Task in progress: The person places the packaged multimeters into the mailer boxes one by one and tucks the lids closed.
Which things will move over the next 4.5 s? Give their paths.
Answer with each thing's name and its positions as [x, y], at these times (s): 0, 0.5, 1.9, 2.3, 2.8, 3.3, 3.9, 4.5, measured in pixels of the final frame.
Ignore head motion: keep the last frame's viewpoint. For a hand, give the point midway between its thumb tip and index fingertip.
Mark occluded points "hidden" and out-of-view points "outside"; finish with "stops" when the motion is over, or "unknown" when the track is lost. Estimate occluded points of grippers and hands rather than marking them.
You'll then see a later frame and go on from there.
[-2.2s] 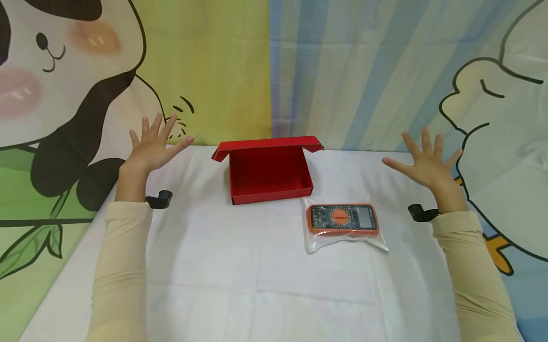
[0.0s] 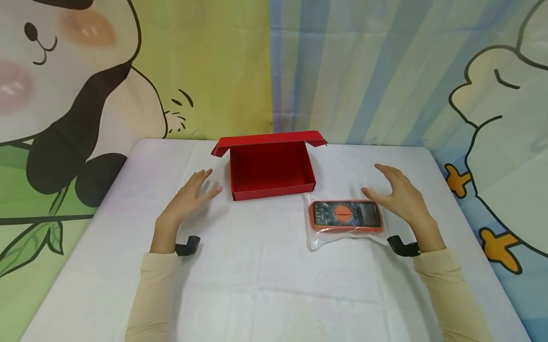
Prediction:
orange multimeter in clear plastic bag: [346, 216] [346, 216] [342, 215] [341, 214] [341, 214] [339, 218] [338, 214] [337, 208]
left hand: [212, 179] [225, 183] [236, 183] stops
right hand: [369, 178] [348, 208] [339, 218] [340, 216] [342, 216] [339, 219] [337, 216] [338, 212]

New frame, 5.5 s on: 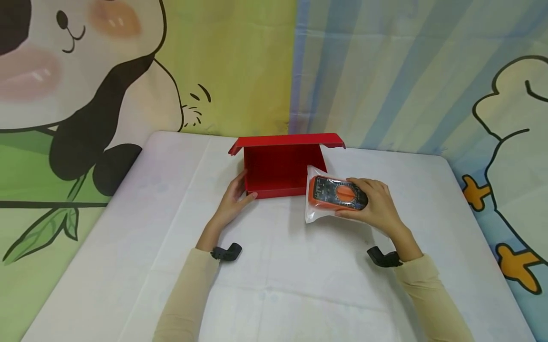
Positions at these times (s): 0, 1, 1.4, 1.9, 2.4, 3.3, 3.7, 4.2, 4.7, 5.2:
orange multimeter in clear plastic bag: [342, 195] [324, 186] [317, 182] [310, 178] [303, 174] [290, 169] [287, 168] [285, 167] [279, 164] [273, 170]
right hand: [342, 198] [324, 189] [318, 186] [310, 182] [303, 178] [289, 172] [285, 171] [282, 170] [276, 165] [271, 170]

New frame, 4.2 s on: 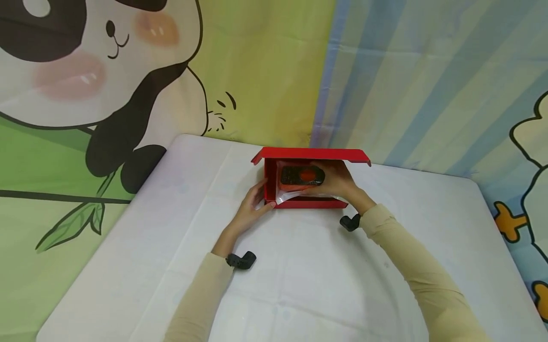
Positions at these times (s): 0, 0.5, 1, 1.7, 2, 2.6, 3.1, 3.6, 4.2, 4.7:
orange multimeter in clear plastic bag: [306, 178] [300, 174] [294, 179] [295, 180] [294, 178] [294, 177] [294, 178] [299, 178] stops
left hand: [268, 192] [268, 193] [268, 193] [268, 193] [268, 192] [268, 192] [267, 192] [266, 192] [262, 190] [257, 181]
right hand: [303, 180] [297, 175] [291, 180] [292, 180] [294, 179] [294, 179] [295, 178] [304, 176] [316, 175] [326, 184]

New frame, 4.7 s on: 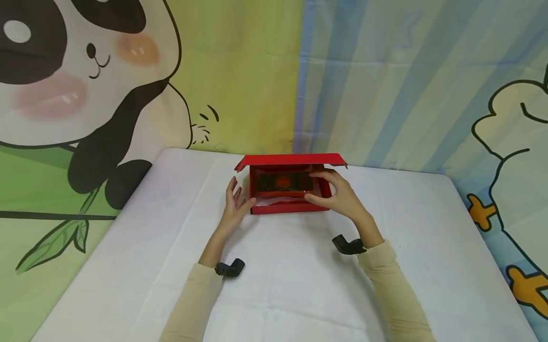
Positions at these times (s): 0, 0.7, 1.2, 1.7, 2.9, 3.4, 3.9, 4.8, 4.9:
red cardboard mailer box: [289, 184] [289, 184] [289, 184] [289, 184] [289, 179] [290, 174] stops
left hand: [241, 188] [237, 171] [243, 166] [239, 167] [237, 155] [235, 144] [236, 140] [236, 130] [237, 129]
right hand: [307, 186] [342, 177] [357, 164] [343, 166] [341, 156] [342, 142] [340, 142] [343, 132] [342, 131]

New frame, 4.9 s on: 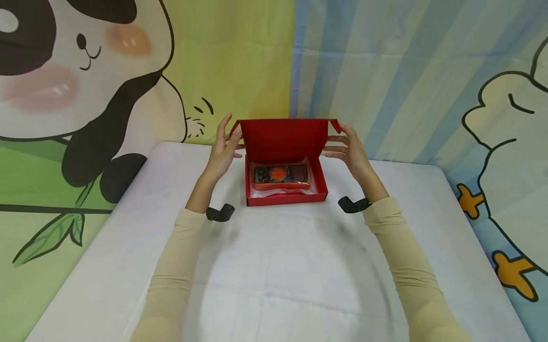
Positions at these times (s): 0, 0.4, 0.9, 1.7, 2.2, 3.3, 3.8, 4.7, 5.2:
red cardboard mailer box: [285, 165] [285, 167] [286, 173] [286, 177] stops
left hand: [233, 122] [237, 127] [240, 143] [242, 155] [241, 161] [244, 181] [244, 184] [245, 192] [246, 197]
right hand: [337, 124] [335, 125] [332, 137] [327, 148] [327, 155] [329, 169] [325, 176] [326, 180] [325, 186]

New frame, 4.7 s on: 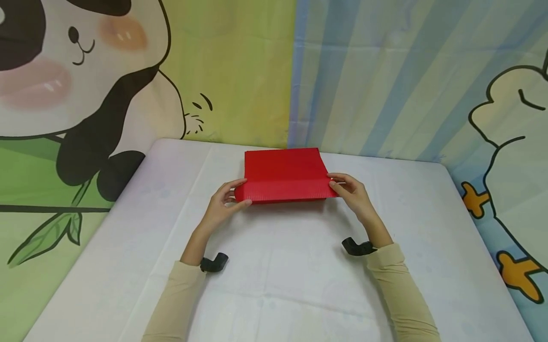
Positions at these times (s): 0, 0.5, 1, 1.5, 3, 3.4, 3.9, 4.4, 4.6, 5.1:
left hand: [245, 191] [246, 196] [246, 198] [246, 200] [248, 206] stops
right hand: [328, 179] [327, 185] [326, 188] [325, 191] [323, 195] stops

